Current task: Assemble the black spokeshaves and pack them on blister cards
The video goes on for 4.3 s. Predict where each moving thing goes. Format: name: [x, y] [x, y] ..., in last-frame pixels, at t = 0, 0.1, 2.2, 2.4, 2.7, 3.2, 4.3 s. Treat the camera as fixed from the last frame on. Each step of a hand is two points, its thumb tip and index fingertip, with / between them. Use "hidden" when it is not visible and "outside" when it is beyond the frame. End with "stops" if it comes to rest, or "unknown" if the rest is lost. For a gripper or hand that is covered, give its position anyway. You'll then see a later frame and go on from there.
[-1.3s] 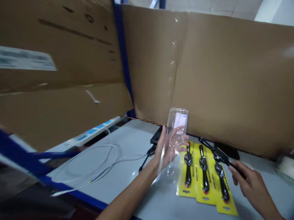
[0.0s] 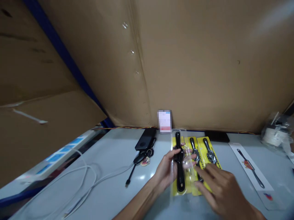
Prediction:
black spokeshave body: [180, 159] [180, 159] [151, 140] [149, 140] [160, 141] hidden hidden
clear plastic blister shell: [180, 162] [180, 162] [152, 142] [151, 142] [158, 140] hidden hidden
white and yellow backing card: [252, 171] [252, 171] hidden hidden hidden [185, 167] hidden
left hand: [181, 149]/[184, 143] [182, 152]/[184, 143] [137, 133]/[149, 129] [136, 134]/[148, 129] [152, 136]/[163, 134] [177, 149]/[186, 153] [199, 160]/[199, 161]
right hand: [199, 181]/[195, 168] [215, 177]/[209, 166] unknown

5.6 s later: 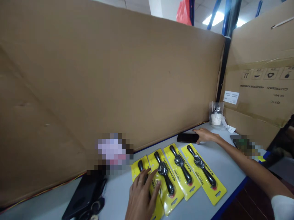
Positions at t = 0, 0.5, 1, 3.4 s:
black spokeshave body: [199, 162] [197, 163] [199, 149] hidden
clear plastic blister shell: [202, 169] [198, 167] [200, 151] hidden
white and yellow backing card: [203, 170] [198, 170] [200, 152] [145, 181]
spokeshave in yellow blister pack: [143, 180] [147, 178] [150, 176] [180, 158]
spokeshave in yellow blister pack: [165, 177] [169, 174] [171, 171] [191, 150]
spokeshave in yellow blister pack: [181, 167] [181, 167] [181, 167] [202, 146]
black smartphone: [188, 138] [201, 135] stops
right hand: [195, 141]/[193, 133] [204, 181]/[206, 169] [215, 157]/[215, 155] [199, 171]/[193, 160]

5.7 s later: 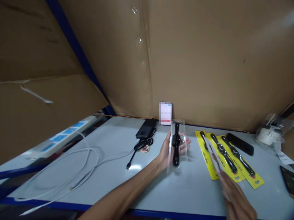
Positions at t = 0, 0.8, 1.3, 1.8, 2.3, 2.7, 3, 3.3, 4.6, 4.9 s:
black spokeshave body: [176, 142] [183, 146] [197, 147] [197, 149] [196, 148] [195, 148] [194, 156] [191, 163] [189, 150] [189, 149]
clear plastic blister shell: [177, 147] [184, 151] [179, 154] [165, 148] [167, 142] stops
white and yellow backing card: [216, 162] [196, 161] stops
left hand: [171, 131]/[184, 134] [180, 135]/[188, 139] [187, 142]/[184, 138] [166, 138]/[167, 133] [185, 145]/[184, 143] [194, 151]/[191, 153] [192, 155]/[193, 153] [188, 167]/[185, 168] [185, 155]/[184, 157] [186, 155]/[184, 157]
right hand: [223, 194]/[216, 177] [186, 148]/[184, 141] [194, 139]/[194, 142] [196, 143]/[198, 144] [196, 144]/[196, 142] [195, 144]/[195, 142] [194, 157]/[190, 151] [192, 162]/[186, 157] [191, 154]/[190, 157] [192, 155]/[191, 157]

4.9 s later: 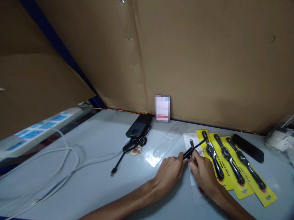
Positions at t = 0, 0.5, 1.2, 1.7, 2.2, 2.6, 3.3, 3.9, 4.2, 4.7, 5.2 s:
black spokeshave body: [189, 152] [187, 149] [187, 149] [187, 149] [187, 149] [187, 149] [186, 150] [186, 150] [186, 148] [186, 148] [180, 137]
small black cap plate: hidden hidden hidden hidden hidden hidden hidden hidden hidden [188, 157] [176, 166]
left hand: [184, 160]/[182, 161] [184, 154]/[181, 164] [185, 153]/[180, 164] [184, 154]/[182, 163] [184, 153]/[182, 163] [184, 154]/[182, 163] [184, 155]/[182, 163] [185, 155]/[182, 163] [183, 155]/[182, 161] [184, 155]/[182, 160] [182, 144]/[179, 149]
right hand: [191, 160]/[190, 162] [196, 152]/[198, 160] [195, 154]/[194, 157] [191, 153]/[193, 160] [195, 157]/[188, 156] [194, 159]/[187, 159] [196, 158]/[187, 156] [196, 157]/[188, 157] [191, 155]/[189, 154] [193, 158]/[189, 161] [200, 152]/[195, 152]

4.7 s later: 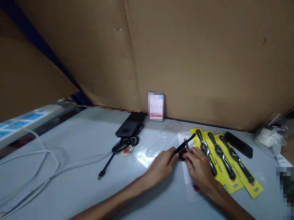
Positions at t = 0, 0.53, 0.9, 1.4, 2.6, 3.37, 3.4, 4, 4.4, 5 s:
black spokeshave body: [181, 147] [174, 136] [168, 132] [172, 133] [165, 133] [177, 141] [177, 141] [179, 145] [184, 161] [185, 176]
flat steel spokeshave blade: hidden [181, 161] [181, 161] [181, 161] [181, 161] [182, 159] [182, 159] [203, 143] [209, 142] [190, 153]
small black cap plate: [182, 156] [170, 165] [167, 166] [174, 148] stops
left hand: [178, 154]/[177, 159] [176, 143]/[174, 148] [167, 132]/[172, 141] [172, 136]/[176, 144] [171, 135]/[165, 140] [177, 140]/[173, 151] [177, 140]/[173, 151] [182, 145]/[174, 154] [186, 161]/[175, 167] [182, 179]/[174, 179]
right hand: [188, 157]/[183, 160] [194, 150]/[190, 151] [172, 177]/[166, 167] [191, 149]/[188, 141] [184, 158]/[183, 153] [182, 162]/[181, 154] [182, 162]/[181, 153] [206, 138]/[203, 146] [210, 138]/[209, 133] [191, 155]/[193, 152]

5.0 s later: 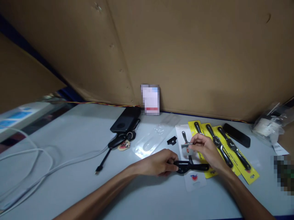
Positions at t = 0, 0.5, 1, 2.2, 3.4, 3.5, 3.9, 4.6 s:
black spokeshave body: [183, 167] [183, 164] [183, 163] [182, 172] [179, 159] [180, 159] [179, 159] [180, 163]
flat steel spokeshave blade: [187, 145] [182, 157] [183, 160] [179, 176] [179, 163] [180, 162] [180, 163] hidden
small black cap plate: [172, 141] [172, 141] [172, 141] [172, 141] [195, 140] [192, 143] [183, 151] [179, 164]
left hand: [180, 170]/[172, 171] [179, 170]/[170, 169] [181, 168]/[170, 169] [178, 176]/[167, 172] [176, 163]/[174, 154] [177, 164]/[176, 152] [177, 168]/[176, 156] [176, 170]/[177, 160]
right hand: [189, 147]/[191, 144] [185, 153]/[182, 150] [185, 156]/[181, 155] [189, 140]/[186, 140] [197, 141]/[197, 144] [195, 143]/[194, 146] [186, 152]/[183, 151] [195, 143]/[191, 146]

